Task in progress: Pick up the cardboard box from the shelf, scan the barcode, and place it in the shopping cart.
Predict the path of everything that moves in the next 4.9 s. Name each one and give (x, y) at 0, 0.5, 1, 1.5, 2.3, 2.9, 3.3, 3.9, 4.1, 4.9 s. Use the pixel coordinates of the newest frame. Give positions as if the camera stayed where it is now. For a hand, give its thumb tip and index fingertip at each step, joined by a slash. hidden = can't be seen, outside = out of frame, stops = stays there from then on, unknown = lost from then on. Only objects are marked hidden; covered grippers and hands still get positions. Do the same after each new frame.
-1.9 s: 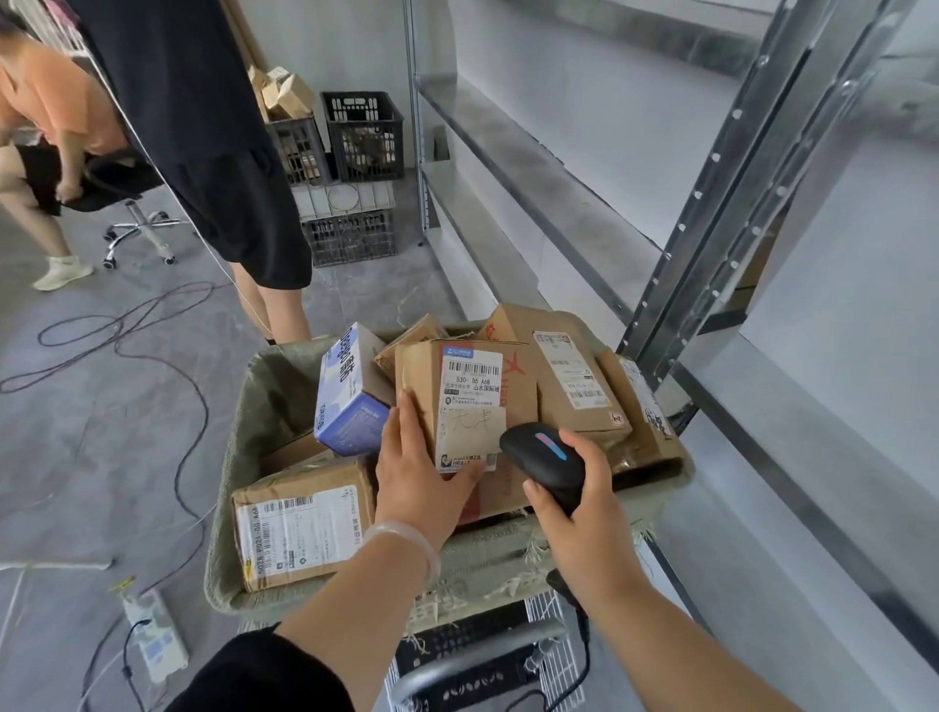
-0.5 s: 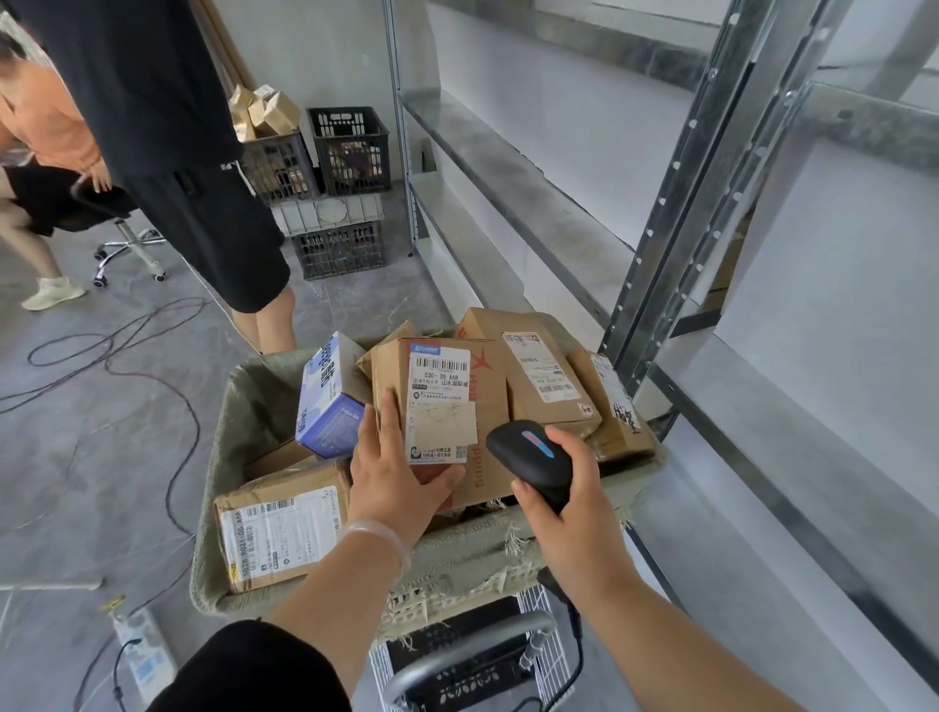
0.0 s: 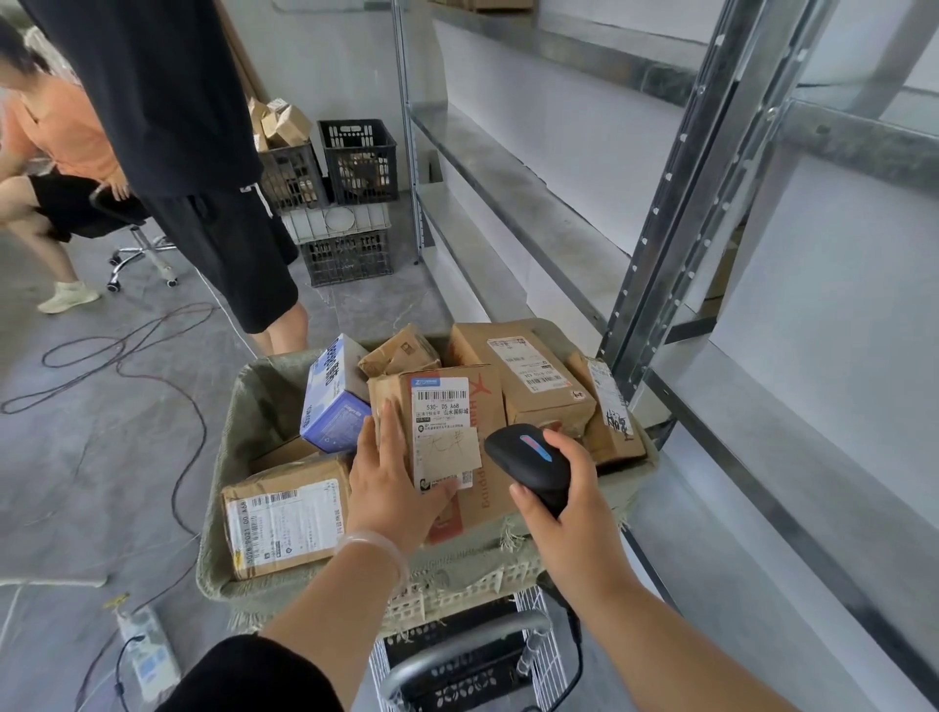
black handheld barcode scanner: (531, 465) (587, 463) (932, 686) hidden hidden hidden hidden hidden hidden hidden
cardboard box with red print and blue-topped label: (439, 448) (576, 419) stops
left hand: (454, 472)/(377, 396) (507, 457)/(458, 373) (787, 591)/(765, 452) unknown
right hand: (513, 488)/(541, 434) (566, 493)/(596, 429) (847, 684)/outside unknown

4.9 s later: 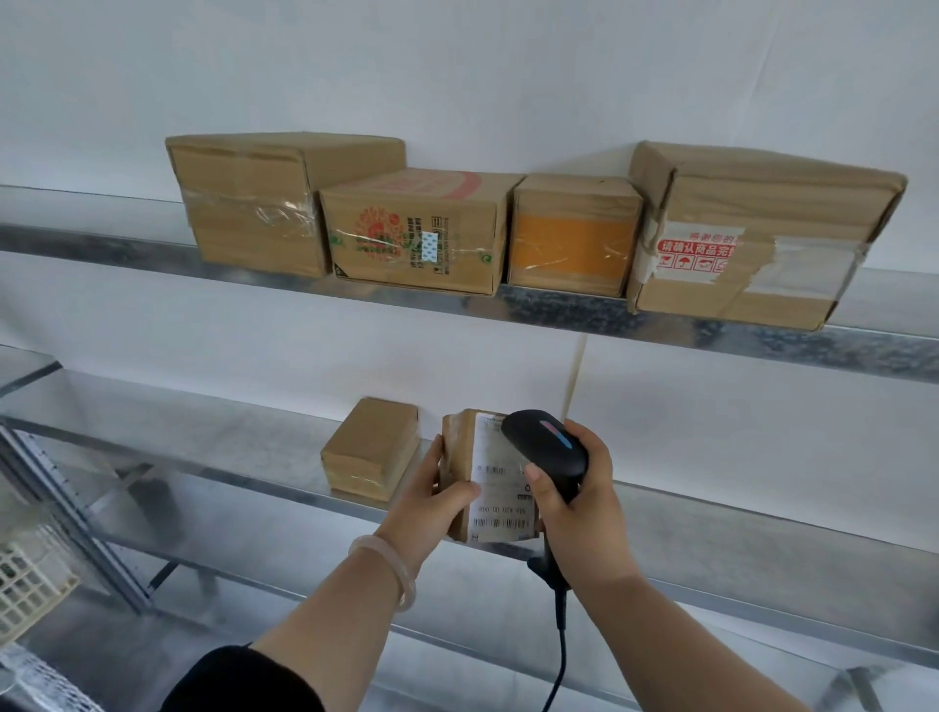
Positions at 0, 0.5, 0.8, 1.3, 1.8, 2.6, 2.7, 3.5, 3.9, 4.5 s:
black handheld barcode scanner: (549, 449) (504, 438) (484, 447) (503, 465) (501, 493) (439, 523) (431, 526) outside outside outside
small cardboard box with white printed label: (489, 477) (436, 443) (409, 446) (408, 445) (405, 449) (326, 473) (317, 476) outside outside outside
left hand: (477, 485)/(475, 440) (433, 449)/(414, 406) (412, 451)/(390, 408) (408, 455)/(369, 420) (403, 458)/(357, 425) (325, 489)/(267, 460) (315, 492)/(255, 466) outside outside outside
right hand: (532, 466)/(560, 425) (490, 465)/(515, 413) (472, 480)/(488, 423) (495, 496)/(504, 437) (493, 522)/(497, 465) (428, 554)/(434, 491) (419, 559)/(427, 498) outside outside outside

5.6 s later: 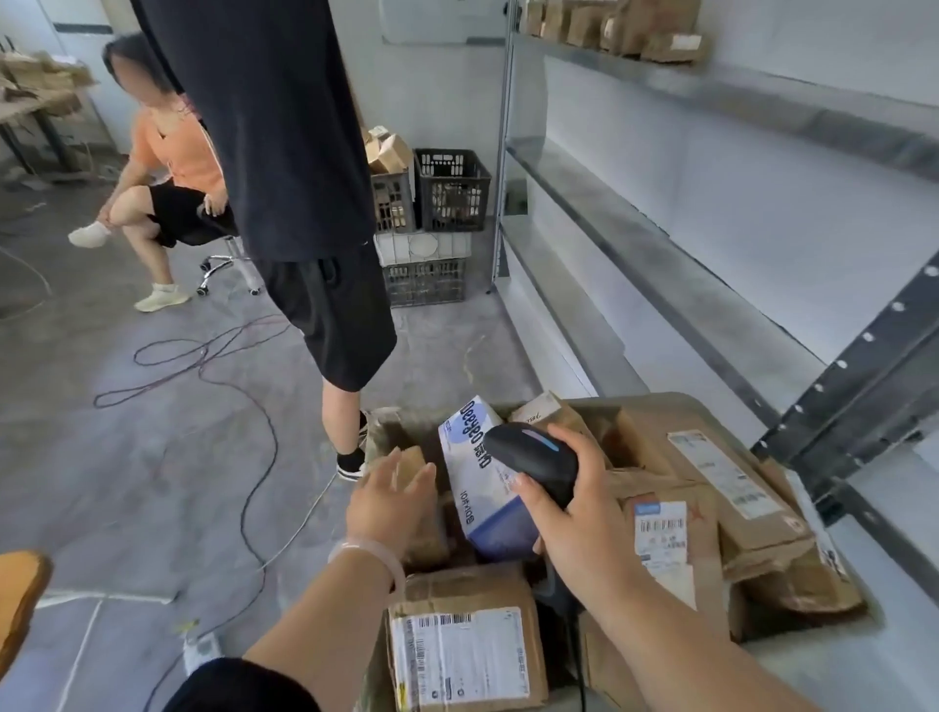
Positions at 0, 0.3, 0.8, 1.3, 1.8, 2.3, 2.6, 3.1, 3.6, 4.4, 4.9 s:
black handheld barcode scanner: (536, 460) (601, 458) outside hidden hidden hidden hidden hidden hidden hidden hidden
small cardboard box with white printed label: (417, 509) (399, 497) stops
left hand: (433, 458)/(404, 448) (524, 445)/(493, 402) outside unknown
right hand: (516, 476)/(546, 425) (580, 480)/(617, 432) outside unknown

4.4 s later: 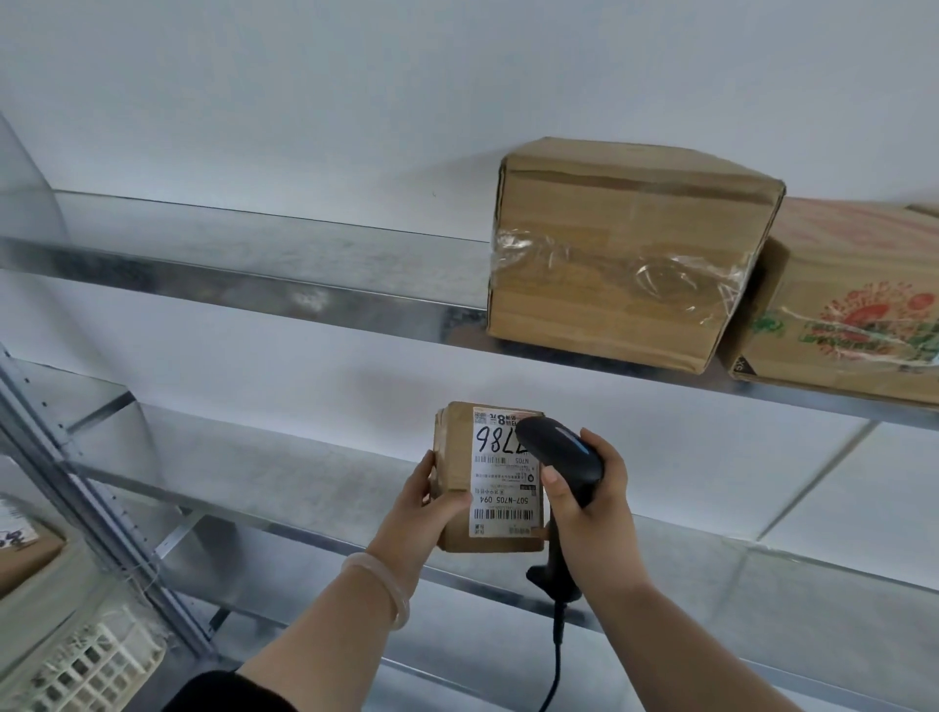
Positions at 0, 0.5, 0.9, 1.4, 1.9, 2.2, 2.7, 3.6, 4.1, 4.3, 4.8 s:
black handheld barcode scanner: (562, 457) (527, 452) (464, 491) (433, 515) (353, 512) (162, 544) outside outside outside outside outside
small cardboard box marked 7786: (490, 477) (455, 465) (374, 441) (339, 460) (257, 510) (76, 576) outside outside outside outside outside
left hand: (476, 487)/(458, 449) (434, 455)/(403, 420) (354, 432)/(320, 409) (318, 456)/(274, 438) (224, 511)/(182, 502) (9, 589)/(2, 599) outside outside outside outside outside
right hand: (548, 471)/(577, 434) (512, 483)/(540, 430) (456, 524)/(466, 471) (424, 546)/(432, 492) (338, 550)/(348, 483) (150, 583)/(157, 511) outside outside outside outside outside

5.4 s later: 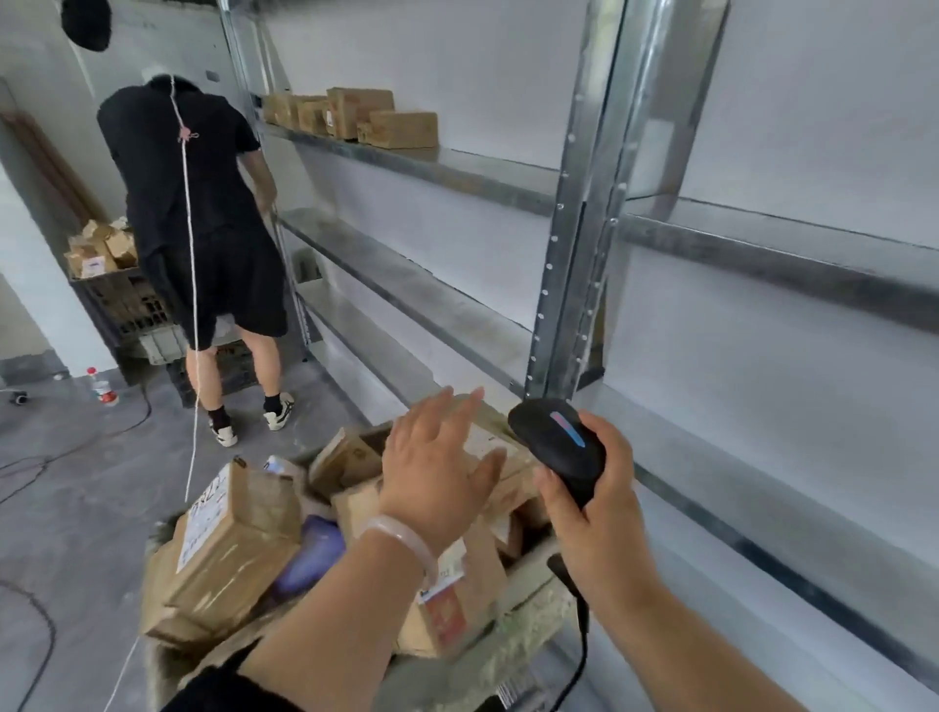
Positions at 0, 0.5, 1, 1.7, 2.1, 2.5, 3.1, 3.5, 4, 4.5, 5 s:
black handheld barcode scanner: (559, 443) outside hidden hidden hidden hidden hidden hidden hidden hidden hidden
left hand: (498, 446)/(477, 385) outside unknown
right hand: (535, 469)/(569, 415) outside unknown

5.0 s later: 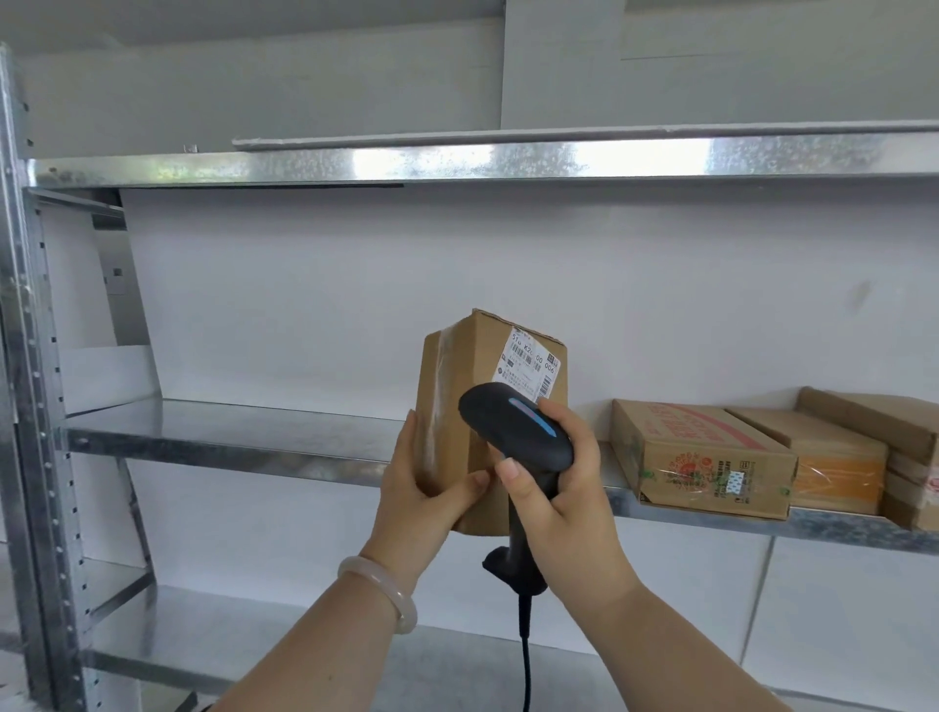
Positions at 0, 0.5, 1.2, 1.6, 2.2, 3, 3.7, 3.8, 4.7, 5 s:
black handheld barcode scanner: (519, 432) (560, 436) (521, 500) (482, 550) (399, 650) outside outside outside outside outside
larger taped cardboard box with handwritten Chinese label: (489, 418) (469, 438) (443, 493) (396, 544) (311, 637) outside outside outside outside outside
left hand: (491, 463)/(420, 401) (450, 485)/(409, 428) (433, 512)/(379, 469) (398, 571)/(329, 523) (333, 679)/(241, 635) outside outside outside outside outside
right hand: (503, 465)/(537, 406) (542, 458)/(578, 414) (507, 546)/(533, 485) (466, 589)/(497, 517) (370, 701)/(404, 612) outside/(203, 676) outside outside outside outside

